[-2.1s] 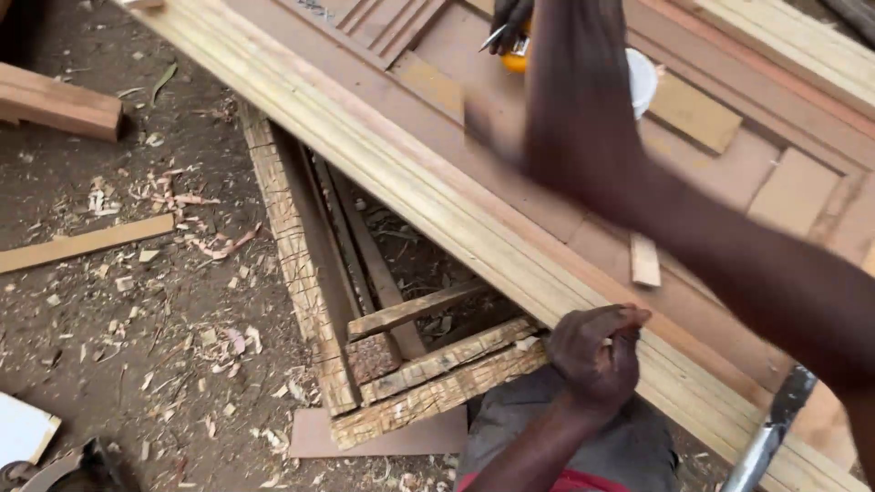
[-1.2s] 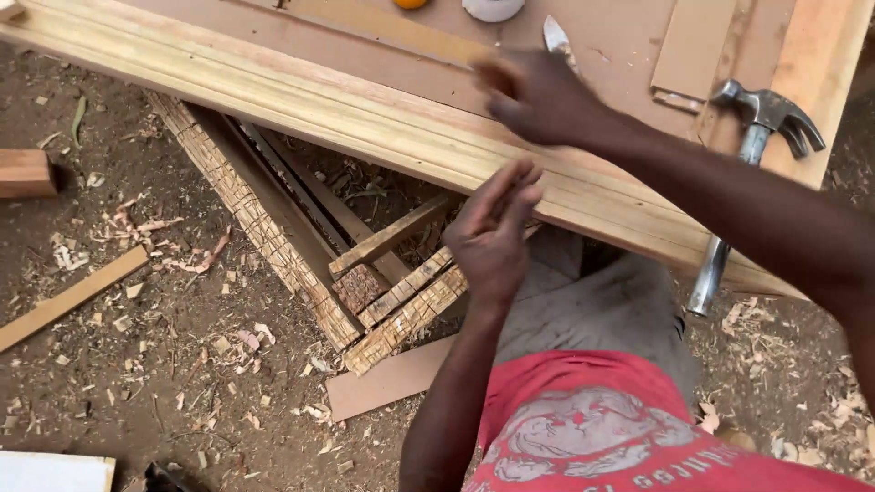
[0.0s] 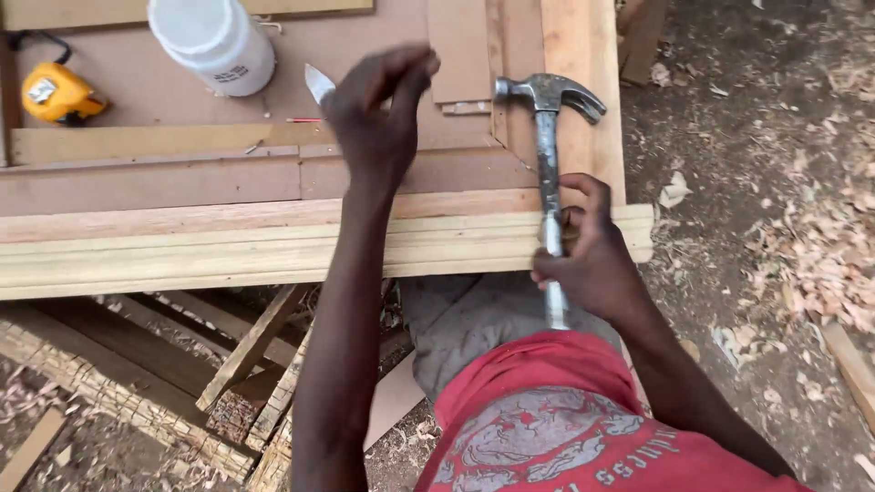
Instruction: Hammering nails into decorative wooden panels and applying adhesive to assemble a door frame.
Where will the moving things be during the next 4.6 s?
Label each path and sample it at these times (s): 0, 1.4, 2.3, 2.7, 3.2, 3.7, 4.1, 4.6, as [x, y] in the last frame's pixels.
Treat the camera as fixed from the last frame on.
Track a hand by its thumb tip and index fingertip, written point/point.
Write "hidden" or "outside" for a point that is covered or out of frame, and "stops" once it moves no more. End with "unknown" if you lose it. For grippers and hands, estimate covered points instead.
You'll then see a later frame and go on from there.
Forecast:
metal claw hammer: [548, 171] [657, 34] [690, 118] [635, 107] outside outside [533, 1] [540, 17]
left hand: [427, 60]/[430, 59] [504, 57]/[497, 58] [512, 60]/[515, 58] [440, 11]/outside outside [464, 16]/[463, 11] [465, 22]/[466, 15] [452, 57]/outside
right hand: [538, 268]/[562, 183] [645, 102]/[635, 86] [662, 187]/[661, 150] [629, 166]/[623, 133] [572, 40]/outside [542, 33]/outside [557, 48]/outside [563, 62]/[565, 0]

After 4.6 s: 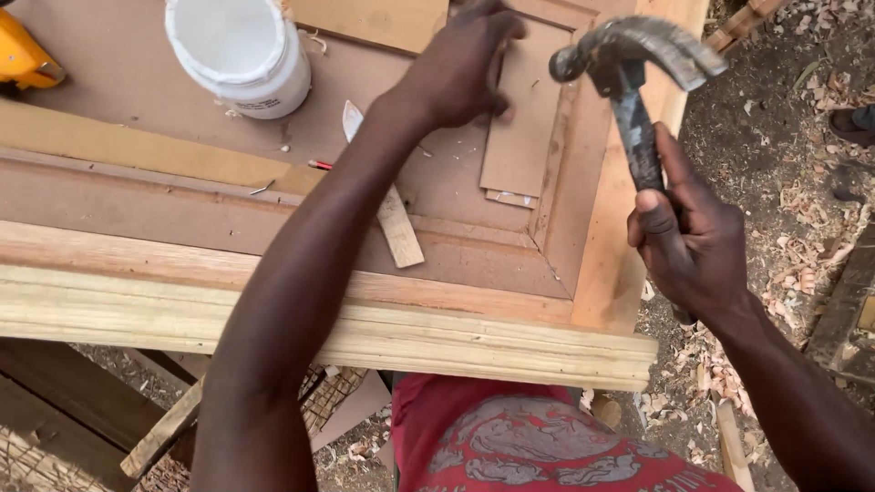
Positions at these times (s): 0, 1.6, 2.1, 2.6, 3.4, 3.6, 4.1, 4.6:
metal claw hammer: [640, 148] [597, 155] [623, 144] [613, 138] [626, 223] [626, 235] [631, 170] [756, 301]
small metal nail: hidden hidden hidden hidden hidden outside [238, 151] [530, 140]
left hand: [507, 117]/[518, 35] [498, 213]/[501, 68] [506, 220]/[510, 73] [503, 217]/[502, 74] outside outside [240, 158]/[261, 160] [523, 142]/[539, 131]
right hand: [645, 198]/[664, 134] [615, 189]/[619, 136] [634, 189]/[637, 147] [620, 189]/[641, 132] [609, 184]/[607, 215] [605, 183]/[604, 206] [617, 202]/[651, 138] [715, 341]/[791, 269]

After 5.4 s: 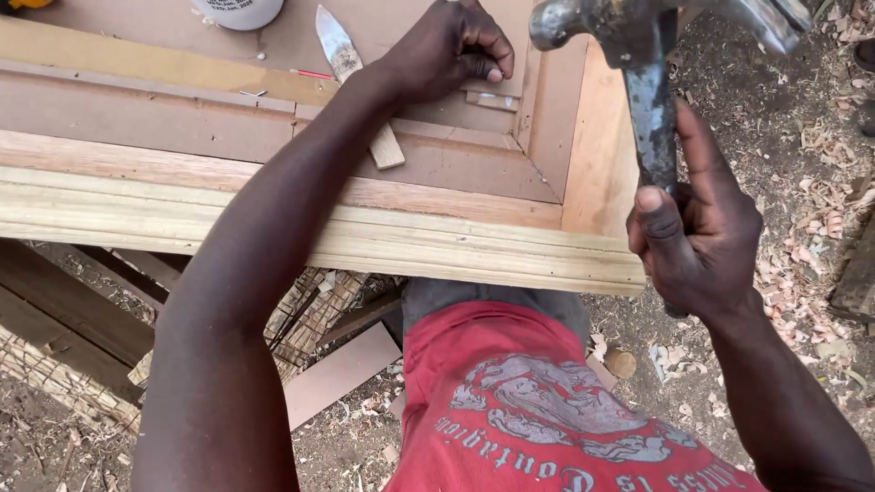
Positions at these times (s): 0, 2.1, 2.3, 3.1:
metal claw hammer: [654, 130] [585, 138] [734, 95] [612, 102]
left hand: [500, 74]/[506, 79] [458, 110]/[473, 22] [457, 107]/[475, 13] [465, 108]/[483, 23]
right hand: [646, 194]/[680, 107] [598, 174]/[598, 122] [723, 139]/[745, 134] [622, 152]/[642, 92]

